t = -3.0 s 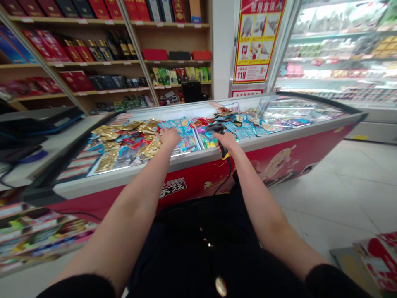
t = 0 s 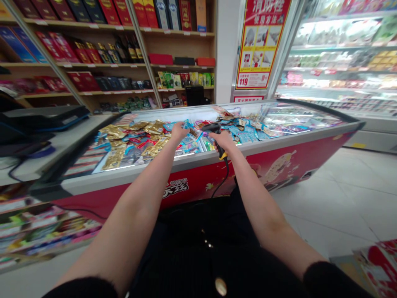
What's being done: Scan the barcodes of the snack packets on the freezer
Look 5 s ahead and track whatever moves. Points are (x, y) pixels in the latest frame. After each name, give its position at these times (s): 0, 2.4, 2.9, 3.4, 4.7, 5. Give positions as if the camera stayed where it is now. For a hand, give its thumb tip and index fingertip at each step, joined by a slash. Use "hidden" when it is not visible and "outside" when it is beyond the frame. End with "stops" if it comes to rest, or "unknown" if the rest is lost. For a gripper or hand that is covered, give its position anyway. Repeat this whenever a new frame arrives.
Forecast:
black barcode scanner: (215, 132) (232, 135) (227, 132) (225, 132) (218, 133) (213, 132)
blue snack packet: hidden (209, 133) (205, 133) (202, 130) (196, 130) (178, 130)
right hand: (209, 134)/(212, 140) (227, 137)/(230, 142) (221, 136)/(224, 140) (219, 135)/(222, 140) (212, 135)/(215, 140) (206, 136)/(209, 140)

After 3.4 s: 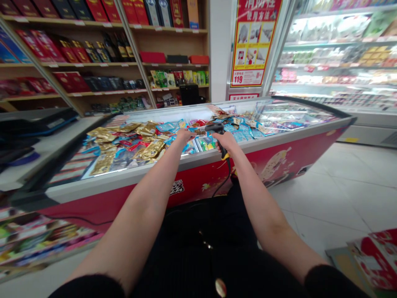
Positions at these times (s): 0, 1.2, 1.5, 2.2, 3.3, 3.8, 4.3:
black barcode scanner: (218, 132) (211, 133) (206, 133) (206, 133) (233, 136) (232, 135) (226, 134)
blue snack packet: (195, 130) (190, 130) (171, 131) hidden hidden hidden hidden
blue snack packet: hidden hidden hidden hidden (217, 136) (213, 134) (207, 131)
left hand: (197, 135)/(190, 130) (187, 134)/(181, 130) (175, 133)/(168, 129) (167, 136)/(163, 134) (221, 142)/(212, 135) unknown
right hand: (212, 135)/(215, 140) (205, 135)/(208, 140) (199, 136)/(202, 141) (201, 137)/(204, 141) (227, 138)/(229, 142) (226, 138)/(228, 142) (220, 137)/(223, 142)

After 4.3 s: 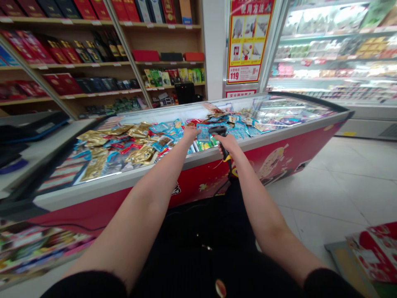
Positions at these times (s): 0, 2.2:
black barcode scanner: (221, 133) (204, 132)
left hand: (201, 131)/(196, 130) (157, 130)/(149, 125)
right hand: (215, 137)/(217, 141) (199, 136)/(201, 140)

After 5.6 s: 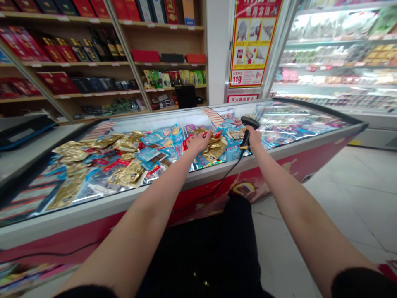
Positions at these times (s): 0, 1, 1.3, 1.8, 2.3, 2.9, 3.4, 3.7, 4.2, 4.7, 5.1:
black barcode scanner: hidden (245, 127) (228, 133) (209, 145) (204, 152) (204, 153) (205, 151) (208, 150) (216, 150) (228, 149) (227, 149)
blue snack packet: hidden hidden (198, 141) (188, 141) (185, 141) (182, 141) (169, 143) (166, 142) hidden hidden hidden

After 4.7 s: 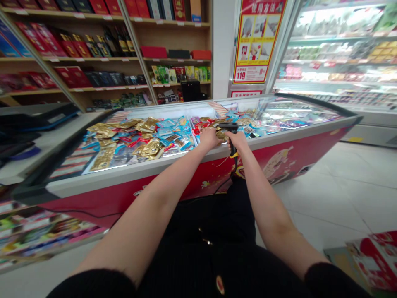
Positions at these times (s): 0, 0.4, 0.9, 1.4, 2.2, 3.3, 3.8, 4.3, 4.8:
black barcode scanner: (231, 130) (230, 130) (222, 128) (212, 129) (210, 129) (205, 133) (207, 133) (215, 131) (228, 131)
gold snack packet: (220, 137) (217, 135) (203, 129) (193, 130) (193, 130) (163, 141) (160, 152) stops
left hand: (223, 141)/(216, 134) (218, 138)/(214, 134) (202, 130)/(199, 127) (188, 130)/(188, 125) (188, 131)/(187, 127) (164, 144)/(157, 136) (168, 150)/(163, 141) unknown
right hand: (225, 134)/(227, 138) (225, 133)/(226, 137) (217, 131)/(219, 136) (207, 133)/(210, 138) (205, 134)/(208, 139) (201, 138)/(204, 142) (202, 137)/(205, 142) (211, 135)/(212, 139) (223, 134)/(225, 139)

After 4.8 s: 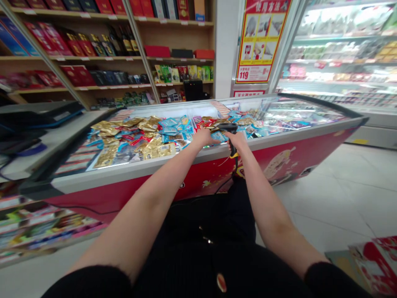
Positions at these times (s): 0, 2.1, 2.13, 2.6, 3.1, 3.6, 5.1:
black barcode scanner: (230, 131) (212, 133) (211, 133) (201, 134) (204, 135) (222, 132) (220, 130)
blue snack packet: (218, 137) (188, 130) (186, 130) (171, 142) (189, 145) stops
left hand: (219, 142)/(210, 137) (193, 129)/(188, 126) (192, 129)/(187, 126) (177, 138)/(172, 132) unknown
right hand: (225, 134)/(226, 138) (207, 140)/(211, 143) (206, 140)/(211, 143) (196, 140)/(200, 143) (199, 142)/(203, 144) (216, 137)/(220, 141) (214, 136)/(218, 138)

